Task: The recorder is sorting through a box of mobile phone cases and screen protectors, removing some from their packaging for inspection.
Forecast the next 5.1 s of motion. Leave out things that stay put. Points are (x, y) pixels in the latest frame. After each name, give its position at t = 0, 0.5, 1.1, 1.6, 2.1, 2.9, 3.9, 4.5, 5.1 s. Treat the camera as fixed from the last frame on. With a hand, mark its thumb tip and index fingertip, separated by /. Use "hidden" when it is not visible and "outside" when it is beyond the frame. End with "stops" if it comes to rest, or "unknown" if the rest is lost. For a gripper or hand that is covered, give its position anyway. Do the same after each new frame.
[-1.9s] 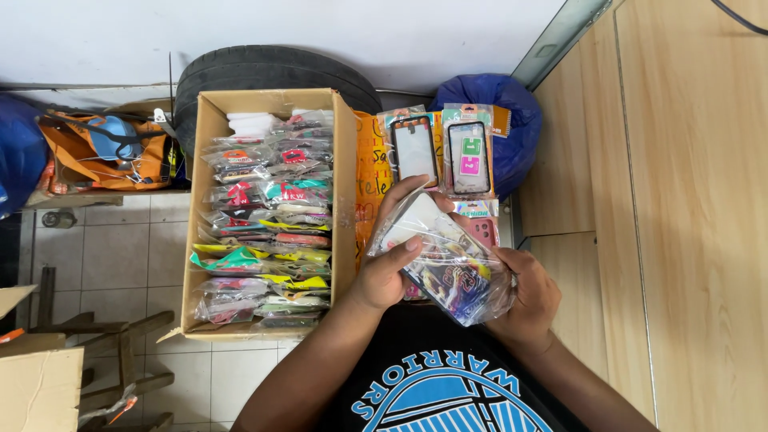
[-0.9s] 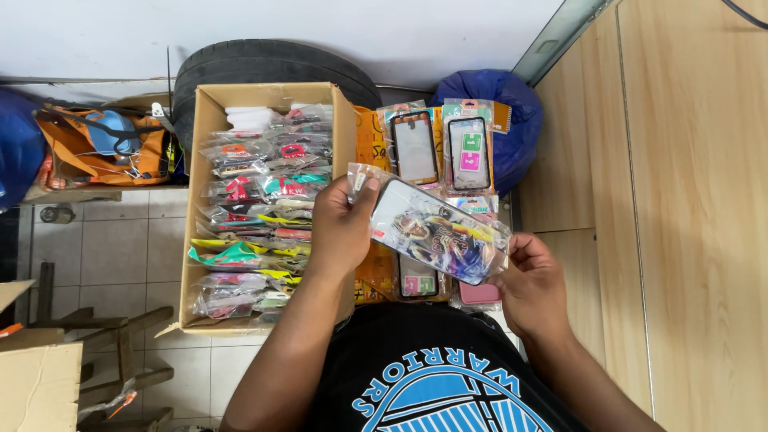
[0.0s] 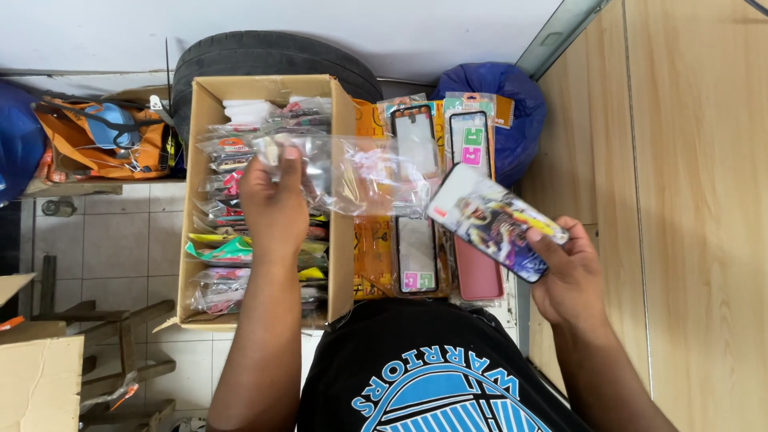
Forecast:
phone case with colorful print: (497, 223) (509, 211) (454, 236) (428, 228) (441, 244) (442, 252) (355, 245) (227, 160) (233, 177)
clear plastic sleeve: (350, 175) (410, 237) (442, 239) (431, 228) (441, 246) (442, 254) (355, 249) hidden hidden
white foam insert: hidden hidden (452, 232) (427, 226) (440, 242) (518, 188) (231, 90) (237, 90) (218, 107)
left hand: (297, 153)/(303, 157) (388, 204)/(390, 193) (352, 196)/(449, 190) (362, 187)/(444, 179) (388, 191)/(464, 198) (422, 212)/(468, 220) (353, 234)/(356, 212) (234, 144)/(229, 113) (249, 156)/(237, 117)
right hand: (540, 230)/(551, 222) (549, 235)/(555, 223) (470, 305)/(471, 280) (452, 314)/(437, 274) (457, 307)/(443, 277) (578, 193)/(602, 188) (270, 94)/(252, 67) (266, 92)/(255, 67) (253, 113)/(228, 90)

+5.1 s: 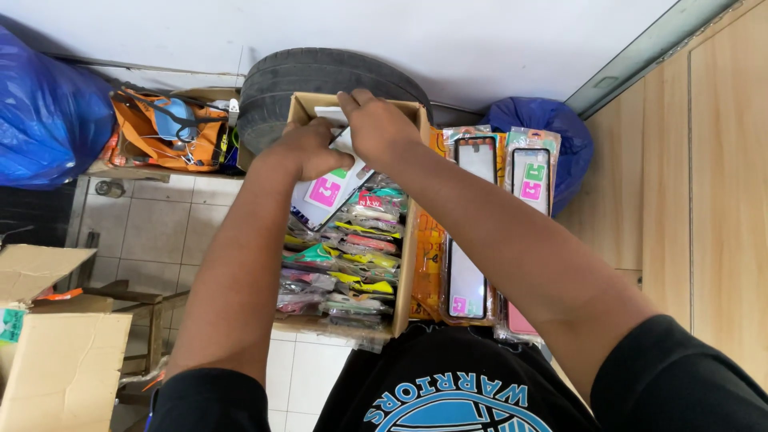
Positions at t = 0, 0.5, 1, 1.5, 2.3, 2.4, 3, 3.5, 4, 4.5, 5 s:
phone case with colorful print: (329, 182) (335, 177) (467, 224) (671, 285) (713, 290) (715, 291) (695, 307) (654, 289) (583, 296) (575, 295) (591, 297)
clear plastic sleeve: hidden hidden (417, 207) (537, 267) (552, 266) (550, 265) (555, 282) (555, 268) (541, 289) (536, 289) (546, 288)
white foam insert: (332, 116) (336, 111) (364, 107) stops
left hand: (350, 165)/(339, 126) (346, 162)/(337, 134) (407, 195)/(413, 184) (514, 249)/(525, 238) (519, 249)/(543, 248) (527, 263)/(531, 247) (519, 244)/(551, 241) (549, 263)/(541, 227) (521, 293)/(513, 265) (517, 291)/(500, 264) (450, 236)/(453, 211)
right hand: (363, 126)/(343, 102) (379, 124)/(355, 104) (519, 217)/(506, 199) (546, 305)/(570, 266) (532, 318)/(558, 288) (537, 322)/(565, 286) (554, 308)/(578, 274) (564, 286)/(563, 263) (553, 305)/(563, 288) (546, 306)/(567, 277) (545, 301)/(577, 272)

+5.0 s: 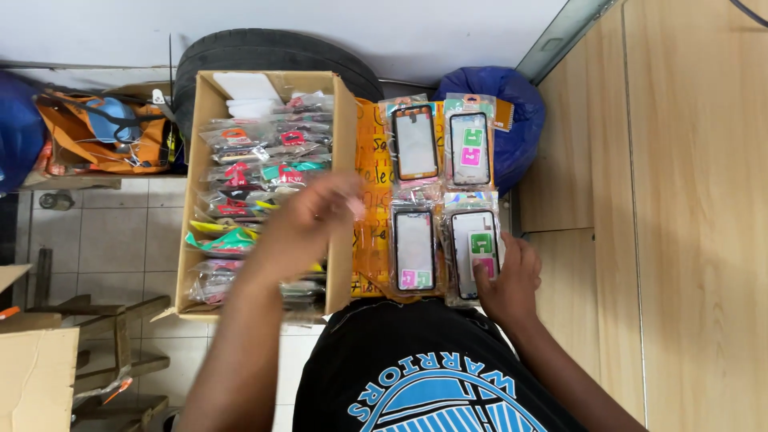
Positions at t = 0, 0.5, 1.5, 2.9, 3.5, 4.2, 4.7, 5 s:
phone case with colorful print: (476, 253) (484, 238) stops
black phone case with white insert: hidden hidden hidden (430, 215) (414, 222) (426, 211) (419, 202) (421, 202)
clear plastic bag with pink label: hidden hidden hidden (415, 215) (409, 212) (423, 201) (414, 193) (416, 192)
left hand: (354, 210)/(358, 185) (309, 116)/(307, 99) (313, 129)/(304, 112) (364, 216)/(366, 209) (359, 207)/(425, 184) (419, 212)/(457, 182) (429, 227)/(444, 179) (430, 225)/(434, 173)
right hand: (477, 266)/(504, 234) (458, 276)/(465, 245) (451, 277)/(456, 250) (481, 225)/(474, 210) (445, 290)/(434, 265) (468, 273)/(480, 232) (472, 268)/(482, 260) (477, 258)/(485, 256)

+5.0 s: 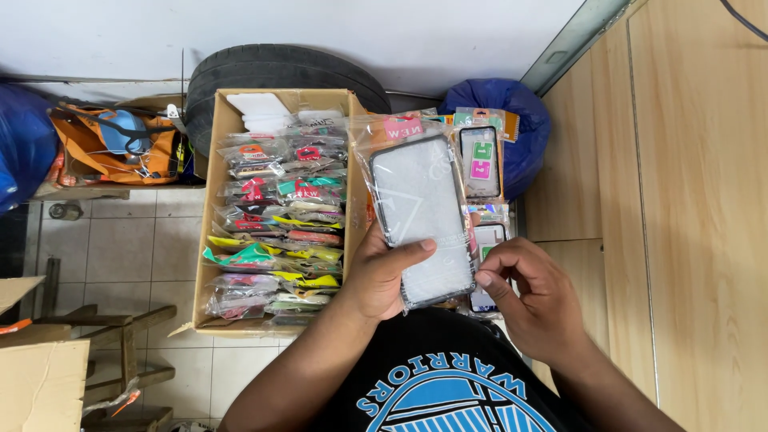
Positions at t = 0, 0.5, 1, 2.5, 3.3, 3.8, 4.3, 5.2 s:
left hand: (431, 245)/(435, 193) (428, 233)/(419, 196) (428, 231)/(418, 197) (443, 249)/(440, 218) (441, 234)/(428, 211) (448, 242)/(443, 221) (439, 236)/(427, 216) (443, 233)/(428, 216)
right hand: (478, 276)/(486, 274) (458, 283)/(479, 260) (465, 269)/(468, 266) (451, 274)/(458, 264) (451, 267)/(460, 262) (452, 264)/(459, 262) (450, 266)/(458, 261) (454, 260)/(460, 259)

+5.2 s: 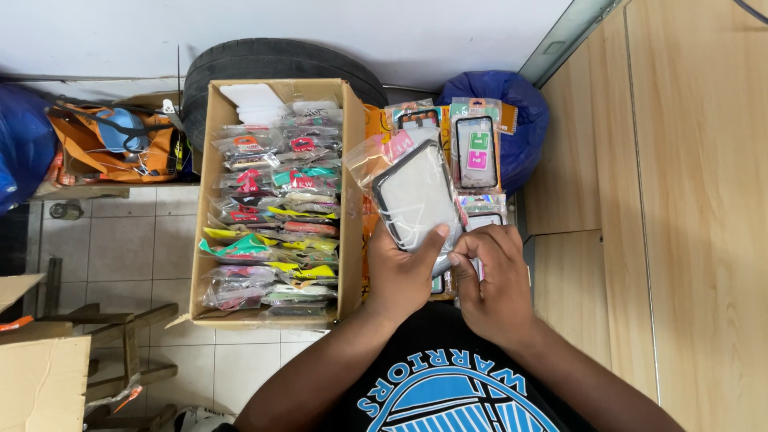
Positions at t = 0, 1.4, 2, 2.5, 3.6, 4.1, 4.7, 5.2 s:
black phone case with white insert: (418, 204) (411, 204) (422, 193) (420, 196) (415, 199) (424, 205) (375, 183) (395, 188)
clear plastic bag with pink label: (410, 194) (404, 193) (416, 183) (414, 187) (409, 191) (416, 193) (373, 181) (383, 181)
left hand: (441, 228)/(427, 211) (430, 223)/(423, 208) (442, 239)/(432, 205) (444, 237)/(438, 210) (441, 226)/(435, 213) (450, 232)/(448, 226) (394, 193)/(380, 172) (415, 201)/(397, 172)
right hand: (453, 255)/(459, 254) (444, 260)/(449, 254) (455, 253)/(458, 247) (451, 255)/(458, 251) (451, 248)/(458, 245) (455, 247)/(458, 239) (453, 283)/(454, 280) (478, 255)/(529, 233)

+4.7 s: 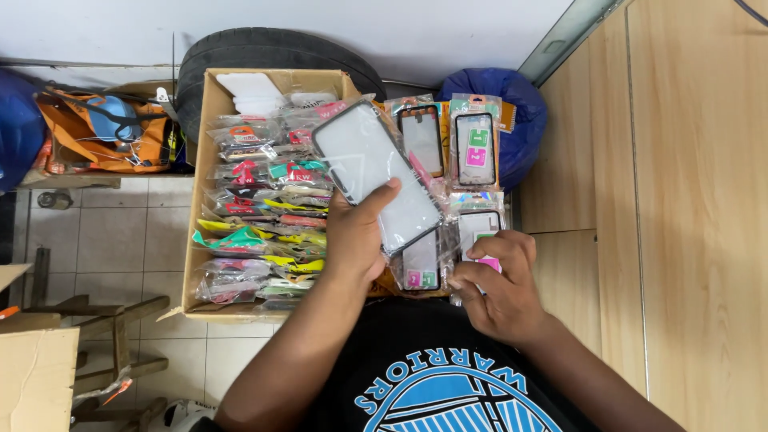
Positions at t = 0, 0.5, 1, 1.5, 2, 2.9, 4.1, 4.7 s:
black phone case with white insert: (377, 176) (396, 181) (406, 188) (418, 208) (438, 227) (431, 220) (454, 268) (457, 268)
clear plastic bag with pink label: (374, 174) (384, 173) (397, 181) (407, 201) (381, 185) (414, 194) (449, 262) (451, 262)
left hand: (395, 186)/(382, 165) (417, 195)/(399, 165) (411, 200)/(409, 179) (333, 161)/(349, 148) (356, 174)/(372, 158) (357, 190)/(424, 169) (412, 209)/(472, 216) (415, 210)/(474, 219)
right hand: (454, 278)/(456, 276) (480, 251)/(532, 229) (460, 254)/(455, 238) (475, 261)/(471, 249) (493, 268)/(490, 244) (458, 269)/(468, 247) (442, 288)/(474, 203) (448, 276)/(483, 204)

